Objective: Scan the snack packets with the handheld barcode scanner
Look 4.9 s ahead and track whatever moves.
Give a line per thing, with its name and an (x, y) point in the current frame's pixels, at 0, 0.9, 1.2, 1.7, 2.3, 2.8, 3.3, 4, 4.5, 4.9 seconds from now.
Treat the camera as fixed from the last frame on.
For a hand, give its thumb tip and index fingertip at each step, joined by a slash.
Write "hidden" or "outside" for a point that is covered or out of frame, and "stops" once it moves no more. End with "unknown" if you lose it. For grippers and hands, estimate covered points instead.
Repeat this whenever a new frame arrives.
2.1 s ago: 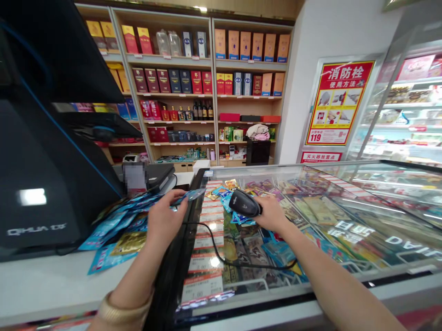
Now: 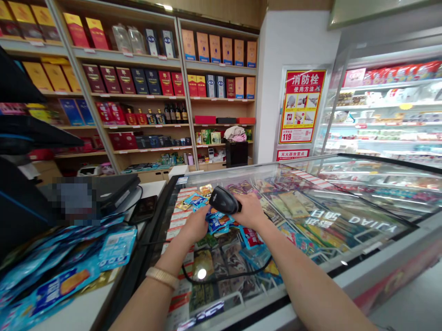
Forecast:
black handheld barcode scanner: (224, 200) (213, 220) (214, 218) (214, 218) (218, 213) (220, 209) (228, 197) (226, 199) (227, 203) (220, 212)
blue snack packet: (215, 221) (176, 222) (177, 222) (178, 218) (65, 288) (86, 271) stops
blue snack packet: hidden hidden hidden hidden hidden hidden (217, 216) (218, 218) (171, 218) (166, 221)
left hand: (204, 223)/(213, 207) (172, 222)/(172, 217) (173, 222)/(173, 217) (169, 225)/(169, 220) (64, 284)/(76, 275) (80, 275)/(91, 265) (191, 224)/(193, 213) (218, 219)/(222, 213) (176, 218)/(181, 215) (164, 222)/(154, 209)
right hand: (231, 212)/(229, 206) (221, 229)/(222, 223) (222, 228)/(222, 224) (222, 227)/(223, 223) (225, 223)/(224, 220) (222, 221)/(222, 212) (233, 209)/(231, 203) (231, 210)/(228, 201) (232, 213)/(230, 209) (225, 222)/(222, 214)

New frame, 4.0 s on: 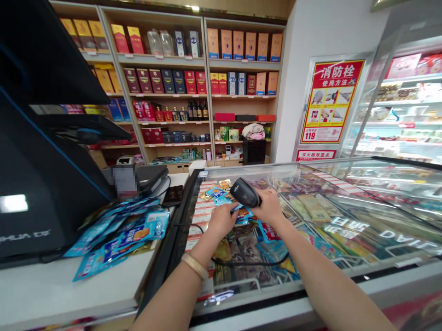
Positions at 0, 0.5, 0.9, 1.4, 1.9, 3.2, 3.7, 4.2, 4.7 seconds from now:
black handheld barcode scanner: (245, 193) (245, 197) (239, 205) (233, 211) (233, 211) (246, 193) (243, 194) (241, 197) (241, 199)
blue snack packet: (236, 210) (196, 205) (191, 207) (192, 207) (192, 208) (142, 229) stops
blue snack packet: hidden hidden hidden hidden hidden (224, 203) (224, 203) (221, 206) (215, 207)
left hand: (236, 211)/(240, 206) (200, 205)/(204, 203) (190, 207)/(182, 196) (191, 206)/(184, 197) (191, 206)/(185, 198) (190, 204)/(191, 197) (222, 210)/(226, 205) (220, 210)/(221, 201) (211, 205)/(208, 195)
right hand: (250, 204)/(247, 195) (250, 207)/(248, 203) (243, 214)/(241, 206) (242, 220)/(240, 216) (239, 221)/(238, 216) (249, 204)/(247, 195) (249, 205)/(247, 198) (248, 208)/(246, 202) (244, 210)/(244, 204)

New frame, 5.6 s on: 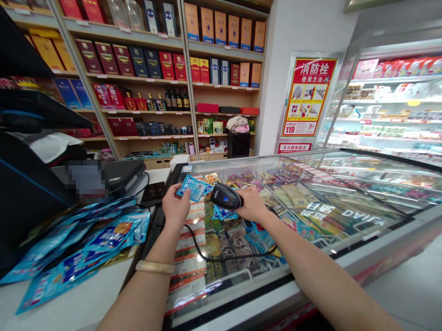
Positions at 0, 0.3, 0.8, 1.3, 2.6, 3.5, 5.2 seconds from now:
black handheld barcode scanner: (226, 197) (228, 195) (229, 193) (232, 189) (232, 187) (223, 201) (227, 197)
blue snack packet: (193, 188) (190, 185) (65, 260) (85, 250) (85, 250) (85, 250) hidden
blue snack packet: hidden hidden (225, 212) (225, 212) (223, 216) (188, 197) (65, 265)
left hand: (188, 190)/(184, 187) (184, 188)/(181, 185) (88, 247)/(91, 246) unknown
right hand: (231, 207)/(231, 202) (231, 207)/(231, 200) (234, 204)/(231, 197) (237, 199)/(235, 192) (237, 199)/(235, 190) (231, 210)/(231, 206) (234, 206)/(231, 201)

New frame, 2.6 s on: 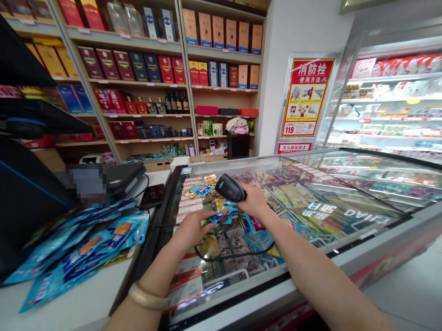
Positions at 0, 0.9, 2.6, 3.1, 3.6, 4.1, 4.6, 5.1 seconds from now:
black handheld barcode scanner: (230, 188) (221, 202) (225, 198) (225, 195) (226, 193) (226, 193) (222, 199) (222, 200)
blue snack packet: (221, 217) (186, 199) (67, 265) (67, 263) stops
blue snack packet: hidden (217, 227) (217, 227) (217, 227) (218, 226) (189, 210) (189, 200) (192, 201)
left hand: (216, 224)/(219, 216) (181, 201)/(182, 203) (49, 282)/(61, 277) (123, 236)/(129, 223) (218, 230)/(212, 217) (193, 212)/(194, 208) (180, 213)/(189, 211) (180, 216)/(190, 214)
right hand: (235, 199)/(233, 191) (229, 211)/(229, 207) (232, 207)/(229, 202) (231, 205)/(227, 197) (233, 203)/(230, 196) (232, 203)/(230, 197) (230, 209)/(228, 204) (230, 210)/(228, 205)

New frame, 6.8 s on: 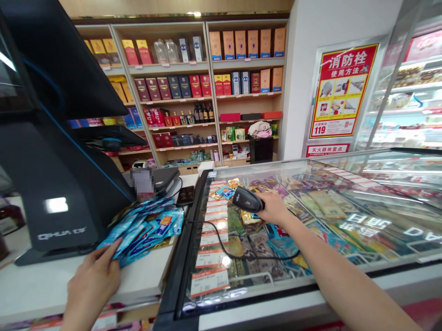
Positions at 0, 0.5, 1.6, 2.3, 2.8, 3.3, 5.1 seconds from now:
black handheld barcode scanner: (247, 200) (251, 191) (253, 190) (252, 193) (243, 204) (244, 202) (252, 194)
blue snack packet: (126, 241) (138, 230) hidden hidden hidden hidden hidden
gold snack packet: (249, 217) (249, 217) (239, 210) (203, 204) (205, 209) (207, 210) (92, 261)
right hand: (255, 209)/(252, 204) (257, 203)/(256, 197) (257, 201)/(257, 195) (256, 203)/(255, 196) (247, 215)/(243, 210) (247, 213)/(244, 208) (256, 204)/(252, 195)

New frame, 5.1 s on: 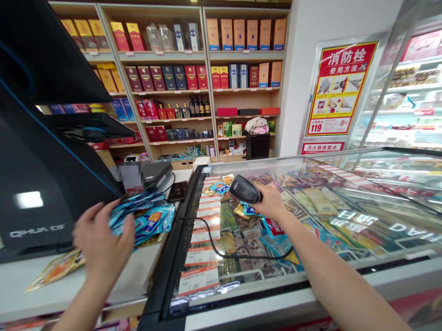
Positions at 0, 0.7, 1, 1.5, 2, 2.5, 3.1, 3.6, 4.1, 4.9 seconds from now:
black handheld barcode scanner: (245, 190) (244, 190) (242, 191) (237, 198) (236, 200) (238, 200) (241, 196) (242, 192) (250, 182) (248, 184)
blue snack packet: (219, 188) (219, 187) (221, 198) (201, 197) (204, 197) (186, 199) (111, 225) (126, 221) stops
blue snack packet: hidden hidden hidden hidden hidden hidden hidden hidden (248, 199) (225, 198)
left hand: (131, 216)/(118, 201) (224, 194)/(221, 189) (216, 204)/(220, 201) (199, 200)/(199, 197) (201, 199)/(201, 196) (191, 201)/(192, 194) (112, 230)/(125, 221) (125, 225)/(119, 220) (238, 209)/(235, 197) (215, 198)/(220, 199)
right hand: (249, 200)/(246, 192) (248, 201)/(247, 194) (248, 202)/(246, 195) (244, 208)/(243, 204) (241, 210)/(241, 206) (244, 209)/(243, 206) (248, 206)/(246, 202) (249, 203)/(246, 197) (254, 194)/(255, 190) (251, 195)/(252, 191)

